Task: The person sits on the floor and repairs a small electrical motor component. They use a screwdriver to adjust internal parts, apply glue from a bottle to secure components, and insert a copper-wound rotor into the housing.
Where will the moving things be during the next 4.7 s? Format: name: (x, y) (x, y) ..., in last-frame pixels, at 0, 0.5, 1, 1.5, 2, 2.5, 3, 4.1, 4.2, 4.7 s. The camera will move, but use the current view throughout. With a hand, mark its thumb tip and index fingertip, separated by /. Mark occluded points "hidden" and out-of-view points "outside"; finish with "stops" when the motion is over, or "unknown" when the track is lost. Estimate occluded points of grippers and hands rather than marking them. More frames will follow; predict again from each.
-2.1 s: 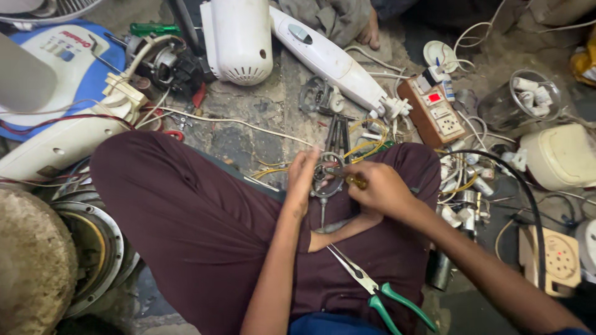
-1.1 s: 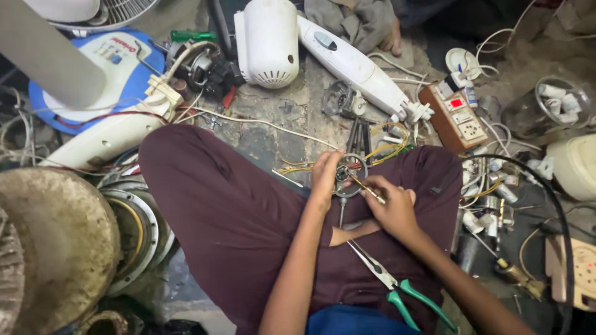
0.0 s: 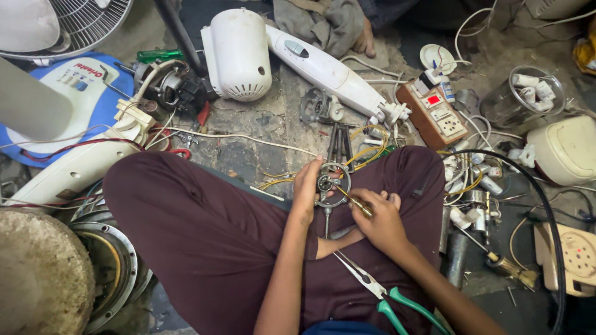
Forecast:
round metal motor housing: (331, 184) (332, 185) (333, 185) (334, 190) (338, 193) stops
left hand: (318, 158)/(329, 163) (320, 157)/(331, 164) (321, 158)/(331, 163) (325, 164)/(332, 172) (334, 168)/(337, 178) (330, 167)/(332, 177) (334, 169)/(333, 180) (333, 163)/(333, 175) stops

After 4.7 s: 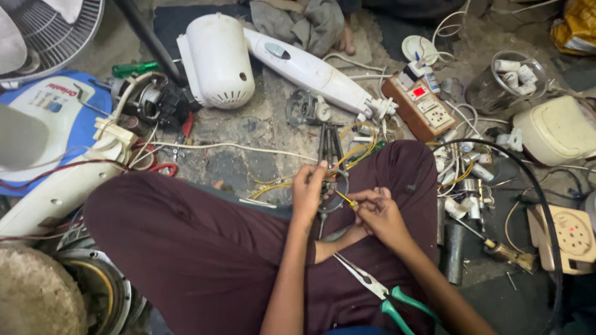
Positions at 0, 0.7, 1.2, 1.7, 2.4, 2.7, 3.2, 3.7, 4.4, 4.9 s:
right hand: (355, 208)/(348, 198) (355, 208)/(347, 195) (357, 213)/(348, 201) (359, 211)/(350, 198) (357, 210)/(349, 196) (359, 209)/(350, 195) (351, 205)/(345, 200) (338, 194)/(339, 193) (347, 210)/(345, 200) (345, 215)/(341, 207)

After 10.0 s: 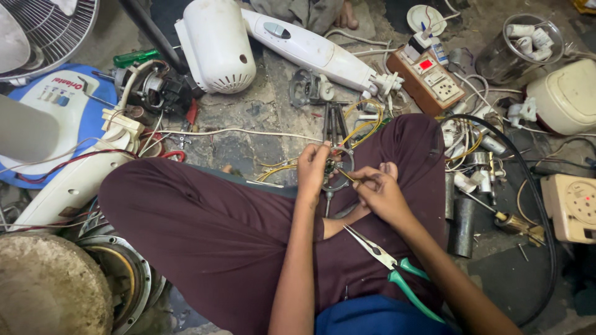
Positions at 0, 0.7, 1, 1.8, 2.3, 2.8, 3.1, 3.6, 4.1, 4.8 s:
right hand: (354, 186)/(348, 177) (353, 185)/(349, 177) (355, 187)/(351, 178) (352, 188)/(347, 179) (358, 189)/(347, 176) (350, 180)/(345, 173) (355, 190)/(347, 181) (351, 188)/(346, 179) (351, 184)/(346, 174) (343, 179)/(338, 173)

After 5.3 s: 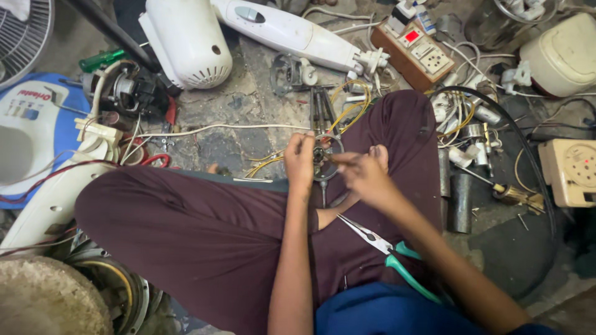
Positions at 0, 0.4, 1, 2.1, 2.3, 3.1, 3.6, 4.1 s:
right hand: (342, 167)/(336, 157) (344, 176)/(336, 161) (343, 183)/(337, 167) (345, 176)/(339, 163) (347, 172)/(341, 164) (349, 175)/(343, 163) (348, 174)/(342, 162) (336, 172)/(334, 168)

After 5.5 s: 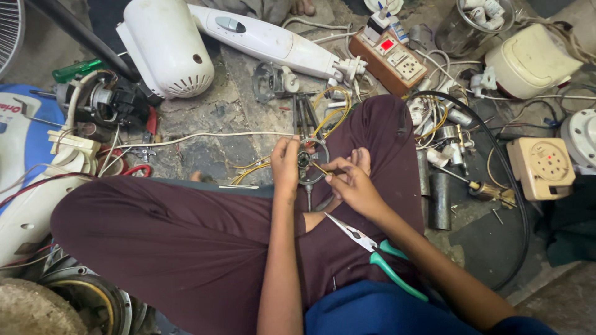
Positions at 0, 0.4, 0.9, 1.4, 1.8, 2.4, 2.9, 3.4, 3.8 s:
small yellow-handled screwdriver: (325, 171) (324, 170) (325, 160) (319, 165) (330, 184) (324, 175) (330, 179) (331, 181) (324, 176)
right hand: (328, 178)/(321, 169) (328, 178)/(322, 169) (325, 169)/(324, 165) (328, 164)/(326, 164) (331, 175)/(324, 176) (324, 182)/(320, 166) (327, 187)/(320, 170) (331, 188)/(319, 169) (330, 183)/(320, 168)

